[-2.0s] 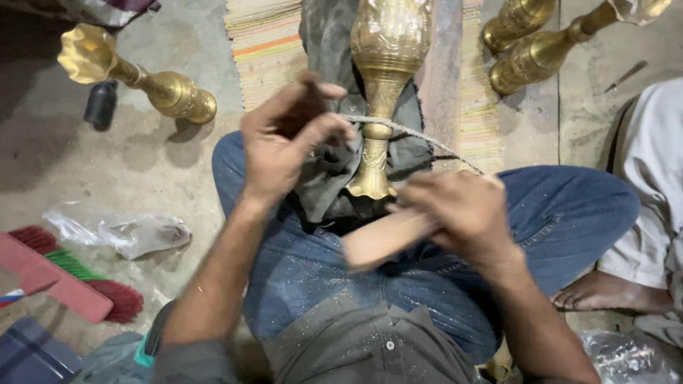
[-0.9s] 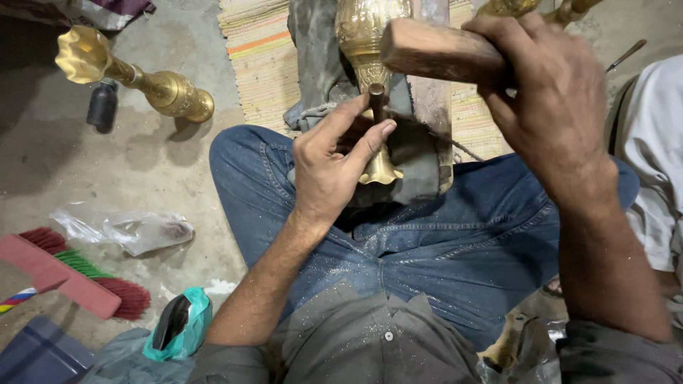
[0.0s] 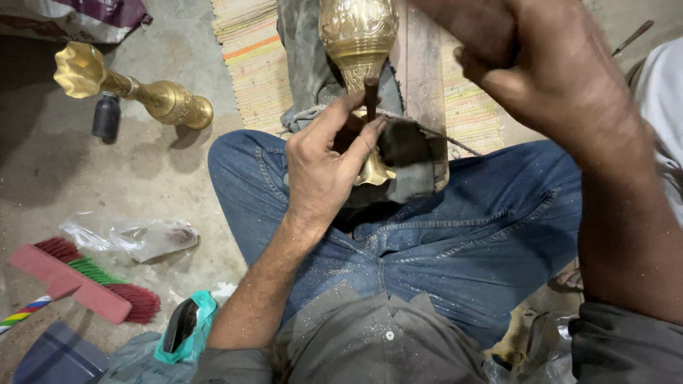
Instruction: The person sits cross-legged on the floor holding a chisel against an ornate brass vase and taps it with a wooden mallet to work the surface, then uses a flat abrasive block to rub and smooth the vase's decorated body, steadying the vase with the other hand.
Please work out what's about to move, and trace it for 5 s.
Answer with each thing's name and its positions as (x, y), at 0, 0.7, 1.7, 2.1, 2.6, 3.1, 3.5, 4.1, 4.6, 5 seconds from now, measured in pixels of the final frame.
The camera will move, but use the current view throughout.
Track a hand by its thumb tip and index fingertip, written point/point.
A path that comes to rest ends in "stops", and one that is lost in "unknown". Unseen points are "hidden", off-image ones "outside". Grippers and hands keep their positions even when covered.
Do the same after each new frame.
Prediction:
engraved brass vase: (361, 59) (359, 59) (363, 58) (363, 56) (364, 59) (362, 46) (362, 45) (361, 44) (64, 159) (16, 179)
wooden mallet stick: (486, 27) outside (438, 13) (434, 15) (432, 16) outside outside outside outside outside
small metal chisel: (371, 102) (290, 146) hidden hidden (313, 166) (316, 126) (327, 203) (197, 199) (40, 193) outside
thin whitish rope: (403, 119) (403, 119) (403, 119) (403, 119) (403, 119) (372, 115) (362, 194) stops
left hand: (380, 126)/(366, 96) (305, 150)/(291, 138) (384, 217)/(378, 183) (357, 197)/(352, 169) (333, 152)/(334, 131) (334, 125)/(329, 109) (350, 201)/(342, 181) (329, 170)/(319, 150) outside outside
right hand: (477, 66)/(484, 33) (372, 34)/outside (388, 19)/outside (388, 19)/outside (377, 26)/outside (376, 10)/outside (364, 12)/outside outside (378, 27)/outside outside

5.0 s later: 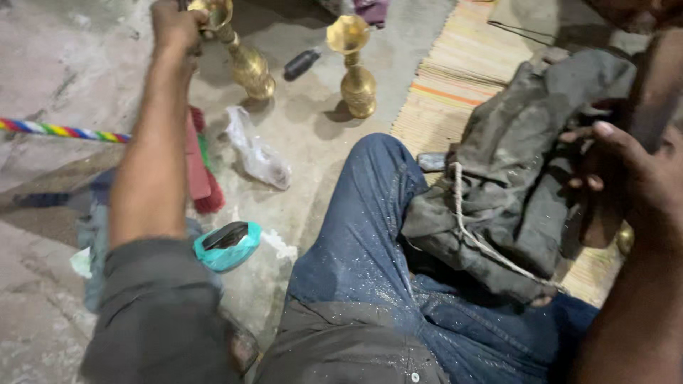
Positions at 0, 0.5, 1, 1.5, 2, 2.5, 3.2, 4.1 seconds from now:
engraved brass vase: (241, 58) (225, 65) (231, 67) stops
engraved brass vase: (356, 79) (356, 79) (356, 79) (382, 70) (533, 69) (564, 142) stops
wooden mallet stick: (638, 133) (634, 153) (642, 136) (610, 127) (591, 127) outside (621, 173) (667, 205)
small metal chisel: (184, 9) (161, 25) (283, 56) (342, 19) hidden hidden (423, 215) (477, 182)
thin whitish rope: (480, 249) (480, 249) (480, 249) (480, 249) (480, 249) (480, 249) (472, 239) (544, 187)
left hand: outside (184, 3)/(189, 2) (316, 1)/(313, 11) (387, 10)/(388, 8) (447, 171)/(472, 165) (469, 225)/(503, 229) (439, 225)/(440, 207) (488, 198)/(487, 183)
right hand: (603, 132)/(599, 120) (618, 127)/(605, 112) (615, 129)/(609, 116) (556, 141)/(621, 119) (554, 162)/(607, 113) (619, 138)/outside (565, 179)/(635, 155) (594, 202)/(638, 188)

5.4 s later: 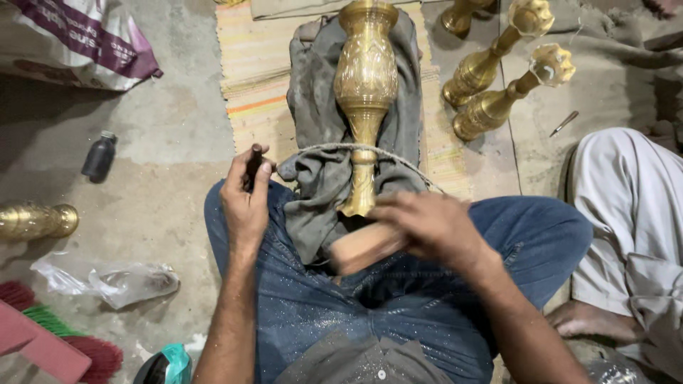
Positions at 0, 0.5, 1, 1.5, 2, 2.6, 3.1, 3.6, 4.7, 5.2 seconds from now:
engraved brass vase: (366, 102) (363, 109) (367, 112) (364, 113) (365, 116) (365, 116) (365, 116) (365, 116) (365, 116) (376, 122)
wooden mallet stick: (397, 233) (384, 226) (398, 230) (400, 228) (406, 241) (468, 187) (453, 185) (435, 171) (405, 307) (405, 307)
small metal chisel: (253, 169) (251, 166) (263, 160) (315, 163) (335, 158) (368, 153) (357, 157) (374, 154) hidden (181, 146)
flat gray abrasive block: (287, 170) (287, 170) hidden hidden hidden hidden hidden hidden (299, 166) (208, 135)
left hand: (264, 164)/(259, 148) (266, 159)/(259, 146) (270, 168)/(269, 144) (329, 175)/(326, 155) (347, 172)/(345, 152) (376, 176)/(370, 144) (370, 176)/(365, 145) (376, 179)/(371, 153) (297, 171)/(299, 154) (220, 137)/(197, 130)
right hand: (391, 230)/(378, 210) (358, 229)/(351, 215) (385, 227)/(376, 208) (361, 241)/(358, 231) (400, 248)/(390, 220) (436, 206)/(460, 181) (424, 211)/(445, 185) (428, 206)/(441, 170) (459, 169)/(467, 150) (381, 39)/(398, 46)

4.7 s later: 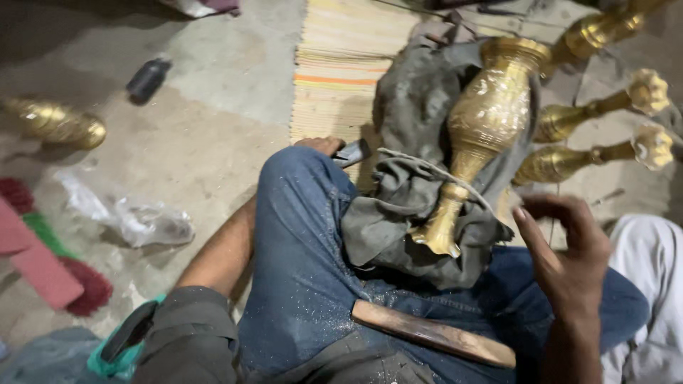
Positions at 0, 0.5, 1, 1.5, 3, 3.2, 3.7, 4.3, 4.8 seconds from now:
engraved brass vase: (477, 144) (466, 142) (509, 162) (500, 165) (558, 160) stops
flat gray abrasive block: (350, 154) (278, 92) (454, 112) (426, 117) (445, 110) stops
left hand: (346, 159)/(353, 141) (287, 98)/(263, 83) (444, 138)/(420, 105) (420, 143)/(388, 118) (391, 136)/(397, 116) (400, 133)/(405, 113) (394, 143)/(399, 121) (396, 142)/(403, 120) (400, 140)/(406, 118)
right hand: (519, 213)/(534, 199) (491, 59)/(500, 70) (580, 93)/(569, 111) (638, 99)/(603, 92) (412, 157)/(406, 117) (412, 161)/(410, 117) (402, 182)/(410, 132) stops

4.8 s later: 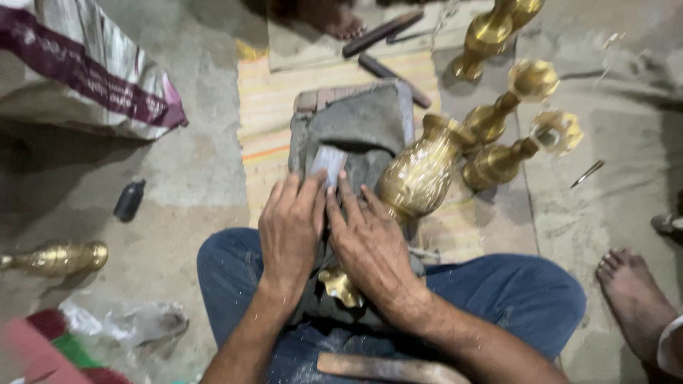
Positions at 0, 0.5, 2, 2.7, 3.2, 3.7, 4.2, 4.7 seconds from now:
flat gray abrasive block: (327, 170) (327, 170) (327, 170) (327, 170) (327, 170) (322, 186) stops
left hand: (323, 197)/(320, 177) (323, 196)/(321, 178) (326, 198)/(322, 179) (324, 210)/(322, 189) (325, 225)/(325, 203) (325, 227)/(322, 203) stops
right hand: (341, 232)/(335, 188) (343, 232)/(337, 187) (338, 236)/(337, 193) (342, 238)/(339, 197) (350, 233)/(341, 189) (338, 215)/(335, 143) (347, 237)/(344, 203) (349, 239)/(343, 210)

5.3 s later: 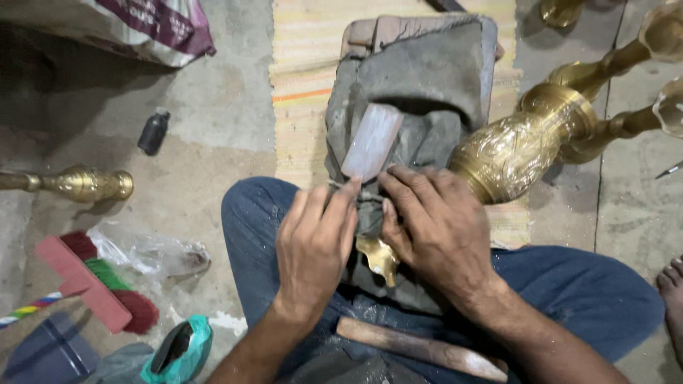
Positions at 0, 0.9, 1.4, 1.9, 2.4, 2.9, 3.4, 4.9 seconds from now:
engraved brass vase: (482, 173) (482, 173) (482, 173) (448, 162) (421, 160) (415, 142) (413, 150) (419, 144)
left hand: (355, 197)/(355, 169) (359, 194)/(360, 166) (353, 195)/(352, 171) (357, 185)/(355, 162) (358, 191)/(356, 167) (354, 193)/(353, 166) (353, 187)/(354, 158) (361, 181)/(357, 156)
right hand: (385, 208)/(386, 179) (385, 207)/(380, 173) (443, 187)/(445, 176) (504, 68)/(513, 79) (440, 83)/(438, 65) (387, 175)/(384, 151) (372, 198)/(373, 168) (374, 194)/(377, 168)

